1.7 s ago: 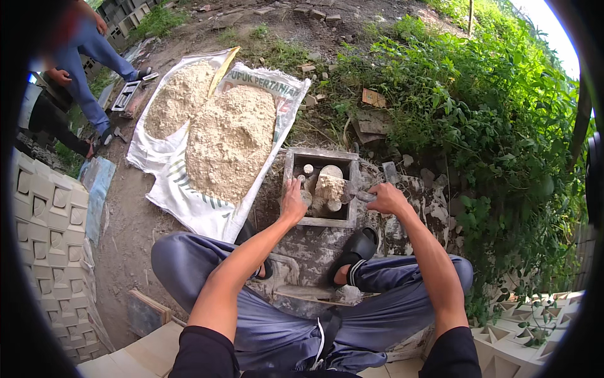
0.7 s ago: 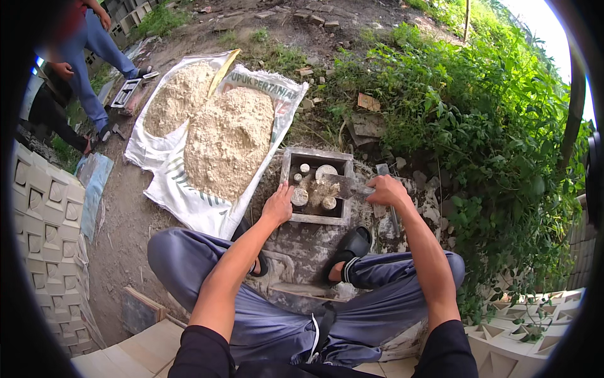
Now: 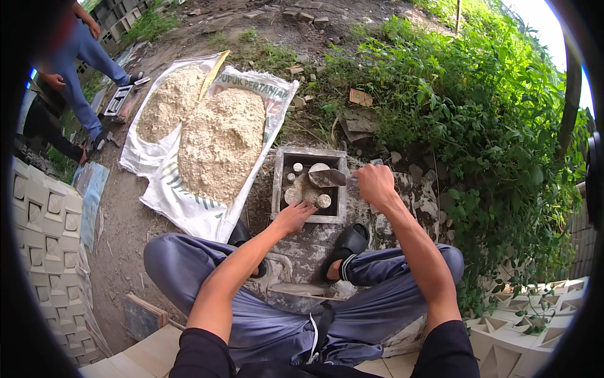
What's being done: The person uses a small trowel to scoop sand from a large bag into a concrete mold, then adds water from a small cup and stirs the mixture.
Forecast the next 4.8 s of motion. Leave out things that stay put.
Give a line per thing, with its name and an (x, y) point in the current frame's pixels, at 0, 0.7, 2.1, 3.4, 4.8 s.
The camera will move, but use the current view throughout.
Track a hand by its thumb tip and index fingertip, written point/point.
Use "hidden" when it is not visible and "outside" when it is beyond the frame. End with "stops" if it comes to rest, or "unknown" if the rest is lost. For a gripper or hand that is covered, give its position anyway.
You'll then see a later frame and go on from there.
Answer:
small metal trowel: (340, 179) (347, 157) (346, 156) (348, 157) (248, 176)
left hand: (303, 221)/(311, 205) (304, 200)/(300, 185) (304, 197)/(300, 194) (300, 217)/(299, 215) (197, 180)/(199, 176)
right hand: (365, 183)/(365, 183) (371, 172)/(369, 168) (371, 171)/(367, 166) (366, 173)/(367, 162) (254, 192)/(261, 191)

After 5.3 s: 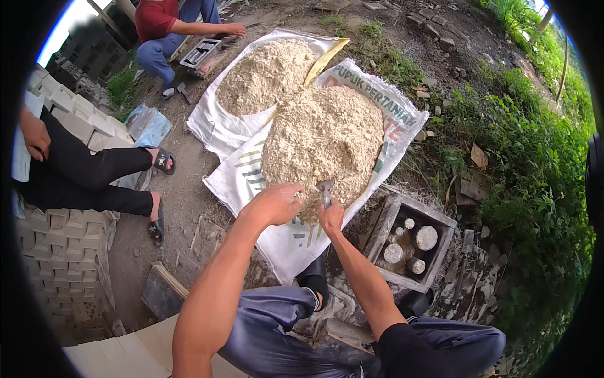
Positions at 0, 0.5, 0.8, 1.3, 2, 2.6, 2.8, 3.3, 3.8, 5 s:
small metal trowel: (326, 191) (327, 204) (328, 209) (332, 209) (334, 209) (333, 214) (331, 211) (366, 217) (436, 265) (432, 264)
left hand: (298, 203)/(297, 190) (314, 214)/(325, 201) (317, 224)/(333, 213) (318, 222)/(333, 212) (310, 214)/(316, 200) (307, 216)/(311, 202) (305, 215)/(310, 201) (314, 208)/(320, 187) (389, 228)/(400, 210) (372, 242)/(387, 231)
right hand: (321, 205)/(328, 206) (322, 220)/(331, 216) (323, 227)/(331, 222) (331, 228)/(338, 221) (334, 226)/(339, 221) (330, 227)/(336, 225) (331, 229)/(335, 225) (377, 247)/(380, 232) (445, 292)/(448, 277) (444, 289)/(448, 274)

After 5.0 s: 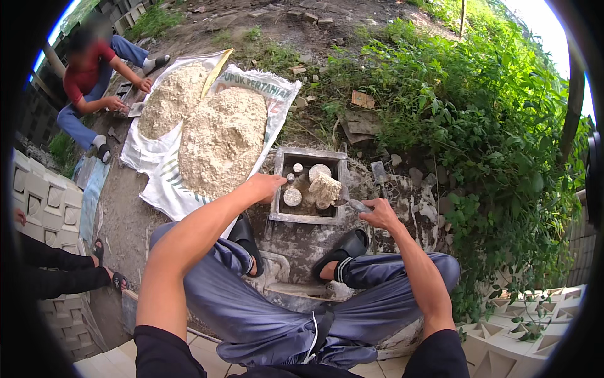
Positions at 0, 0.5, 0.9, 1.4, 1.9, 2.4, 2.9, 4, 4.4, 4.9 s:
small metal trowel: (341, 198) (359, 201) (358, 198) (344, 184) (345, 170) (340, 179) (329, 193) (333, 180) (322, 184) (327, 178)
left hand: (271, 192)/(283, 181) (304, 199)/(316, 187) (310, 203)/(324, 188) (315, 206)/(324, 191) (278, 182)/(282, 175) (277, 196)/(285, 187) (276, 189)/(284, 180) (281, 186)/(286, 180) (275, 182)/(281, 176) (273, 183)/(279, 177)
right hand: (363, 216)/(364, 203) (376, 223)/(376, 213) (375, 220)/(375, 212) (351, 201)/(352, 198) (366, 187)/(367, 173) (369, 194)/(363, 180) (354, 209)/(351, 195) (361, 194)/(357, 181) (348, 200)/(346, 186) (350, 197)/(352, 183)

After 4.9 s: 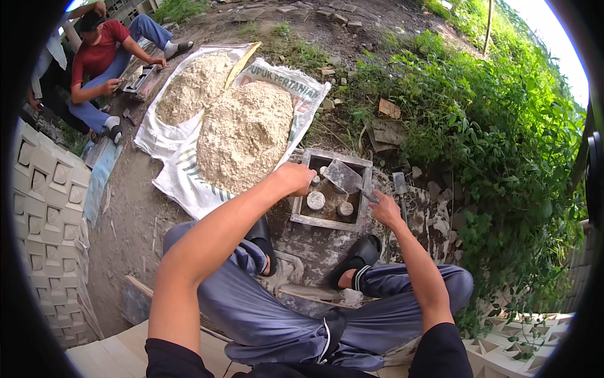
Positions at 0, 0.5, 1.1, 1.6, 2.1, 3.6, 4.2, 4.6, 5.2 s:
small metal trowel: (354, 184) (376, 174) (381, 190) stops
metal tamper with flat rectangular head: (403, 200) (403, 200) (432, 201) (425, 198) (460, 218) (350, 167) (338, 156) (343, 151) (323, 150)
left hand: (302, 185)/(308, 179) (307, 189)/(310, 183) (343, 212)/(347, 206) (336, 203)/(338, 196) (330, 177)/(332, 169) (308, 183)/(312, 180) (305, 188)/(310, 185) stops
right hand: (373, 205)/(376, 192) (375, 198)/(380, 197) (391, 216)/(393, 214) (392, 220)/(405, 213) (414, 209)/(413, 203) (340, 189)/(349, 197) (345, 187)/(351, 200) (344, 185)/(351, 199) (352, 182)/(357, 195)

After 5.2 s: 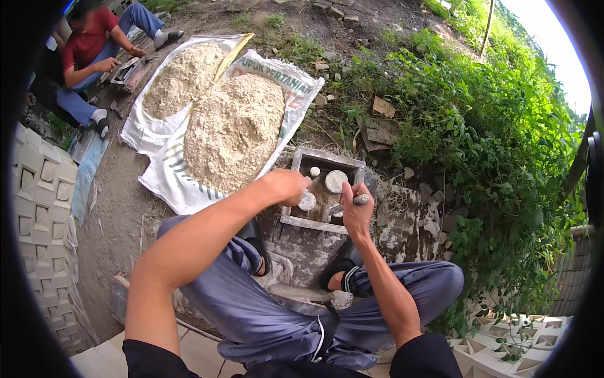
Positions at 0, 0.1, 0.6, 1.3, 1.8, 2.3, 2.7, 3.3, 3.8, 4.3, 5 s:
metal tamper with flat rectangular head: (346, 204) (349, 204) (345, 205) (347, 205) (347, 213) (337, 214) (349, 216) (342, 216) (336, 216) (339, 216) (351, 215)
left hand: (296, 191)/(298, 189) (295, 191)/(297, 188) (292, 209)/(283, 184) (294, 227)/(287, 181) stops
right hand: (345, 184)/(350, 197) (348, 183)/(352, 197) (347, 184)/(353, 200) (348, 183)/(356, 199) (369, 184)/(367, 206) (335, 194)/(339, 215) (348, 198)/(352, 216) (339, 198)/(339, 217) (340, 203)/(337, 220) (333, 208)/(333, 219) (353, 196)/(353, 214)

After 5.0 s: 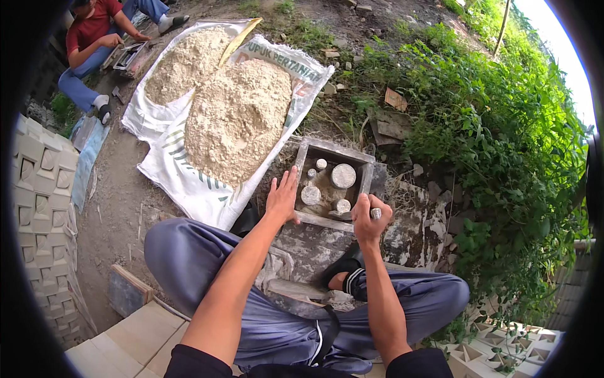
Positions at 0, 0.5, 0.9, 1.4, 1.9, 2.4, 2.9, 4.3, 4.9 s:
metal tamper with flat rectangular head: (357, 215) (347, 215) (340, 214) (343, 216) (339, 213) (341, 212) (339, 214) (348, 191) (371, 203)
right hand: (359, 194)/(359, 214) (353, 197)/(353, 217) (346, 202)/(345, 220) (348, 199)/(347, 219) (345, 198)/(347, 217) (347, 199)/(350, 217) (339, 218)/(343, 210) (352, 193)/(355, 188) (377, 209)/(380, 203)

